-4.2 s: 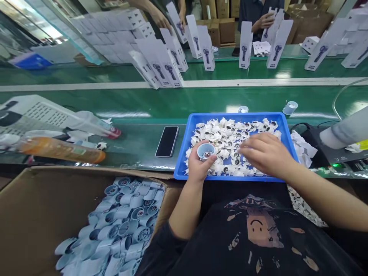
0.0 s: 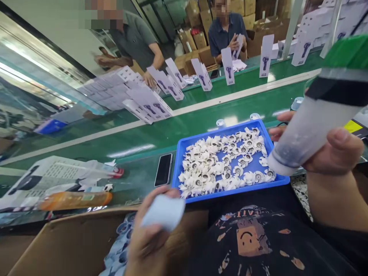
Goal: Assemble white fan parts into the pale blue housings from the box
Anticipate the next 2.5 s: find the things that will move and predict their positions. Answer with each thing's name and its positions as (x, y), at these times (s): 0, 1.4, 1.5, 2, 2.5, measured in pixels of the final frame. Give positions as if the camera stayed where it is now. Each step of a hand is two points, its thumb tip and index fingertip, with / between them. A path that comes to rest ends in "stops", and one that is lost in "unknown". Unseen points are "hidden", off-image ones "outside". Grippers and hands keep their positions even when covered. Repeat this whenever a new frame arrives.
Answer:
pale blue fan housing: (164, 213) (185, 174) (182, 175) (171, 180) (204, 187)
translucent glue dispenser with green cap: (322, 115) (281, 138) stops
left hand: (156, 217)/(163, 187) (196, 171)/(188, 162) (195, 171)/(188, 162) (195, 178)/(189, 164) (235, 195)/(225, 172)

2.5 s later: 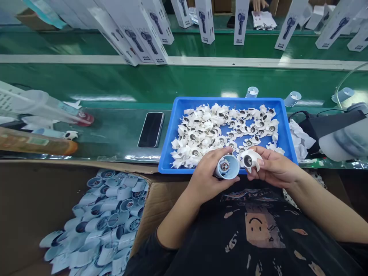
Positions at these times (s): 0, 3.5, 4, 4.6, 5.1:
pale blue fan housing: (227, 167) (241, 94) stops
pale blue fan housing: hidden (297, 187) (297, 187) (204, 151) (194, 151)
translucent glue dispenser with green cap: (347, 143) outside (363, 115) (353, 136) (353, 136)
left hand: (238, 177)/(234, 151) (279, 184)/(281, 166) (275, 191)/(283, 165) (218, 156)/(205, 139) (214, 155)/(196, 137)

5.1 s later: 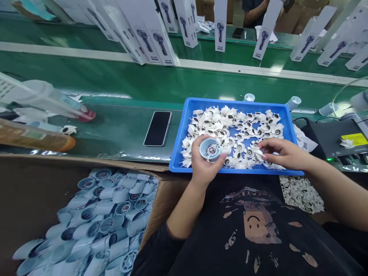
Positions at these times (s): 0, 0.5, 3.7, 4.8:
pale blue fan housing: (210, 150) (238, 168) (250, 97) (250, 97)
pale blue fan housing: hidden hidden (125, 166) (281, 181)
white fan impeller: (257, 153) (248, 165) hidden hidden
translucent glue dispenser with green cap: (360, 100) (360, 100) outside outside
left hand: (225, 155)/(210, 137) (248, 176)/(247, 153) (152, 172)/(153, 136) (288, 195)/(285, 164)
right hand: (258, 158)/(254, 152) (251, 170)/(246, 162) outside/(367, 105) unknown

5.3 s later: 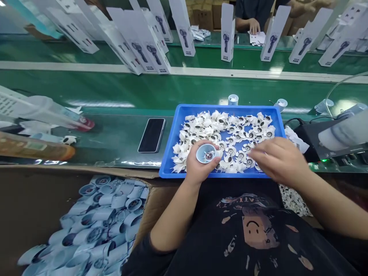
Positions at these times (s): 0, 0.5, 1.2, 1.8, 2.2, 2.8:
pale blue fan housing: (207, 154) (205, 151) (211, 159) (206, 154) (242, 175) (245, 167)
white fan impeller: hidden hidden hidden hidden (251, 162) (236, 166)
left hand: (221, 158)/(211, 144) (224, 157)/(217, 145) (221, 160)/(214, 147) (212, 154)/(198, 138) (246, 182)/(240, 157) (241, 173)/(237, 154)

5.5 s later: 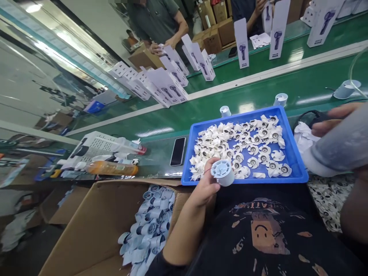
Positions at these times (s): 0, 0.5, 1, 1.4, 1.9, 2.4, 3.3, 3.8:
pale blue fan housing: (223, 172) (232, 157) (254, 167) (268, 186) (267, 174) (202, 153) (195, 155) (233, 173)
translucent glue dispenser with green cap: hidden hidden (359, 98) (339, 111) (331, 118) (317, 131) stops
left hand: (221, 185)/(219, 160) (231, 165)/(228, 150) (264, 178)/(261, 154) (296, 200)/(280, 176) (281, 191)/(274, 155) (214, 152)/(202, 143) (207, 161)/(188, 145) (244, 172)/(240, 156)

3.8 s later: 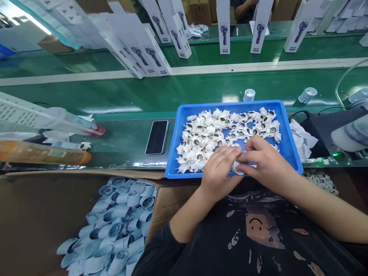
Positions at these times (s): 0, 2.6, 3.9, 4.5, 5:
pale blue fan housing: (236, 166) (230, 96) stops
pale blue fan housing: hidden (246, 178) (188, 145) (190, 145) (225, 156)
translucent glue dispenser with green cap: (351, 134) (364, 122) (346, 132) stops
left hand: (245, 165)/(247, 148) (245, 190)/(259, 164) (189, 141)/(179, 134) (196, 144)/(187, 133) (235, 165)/(225, 142)

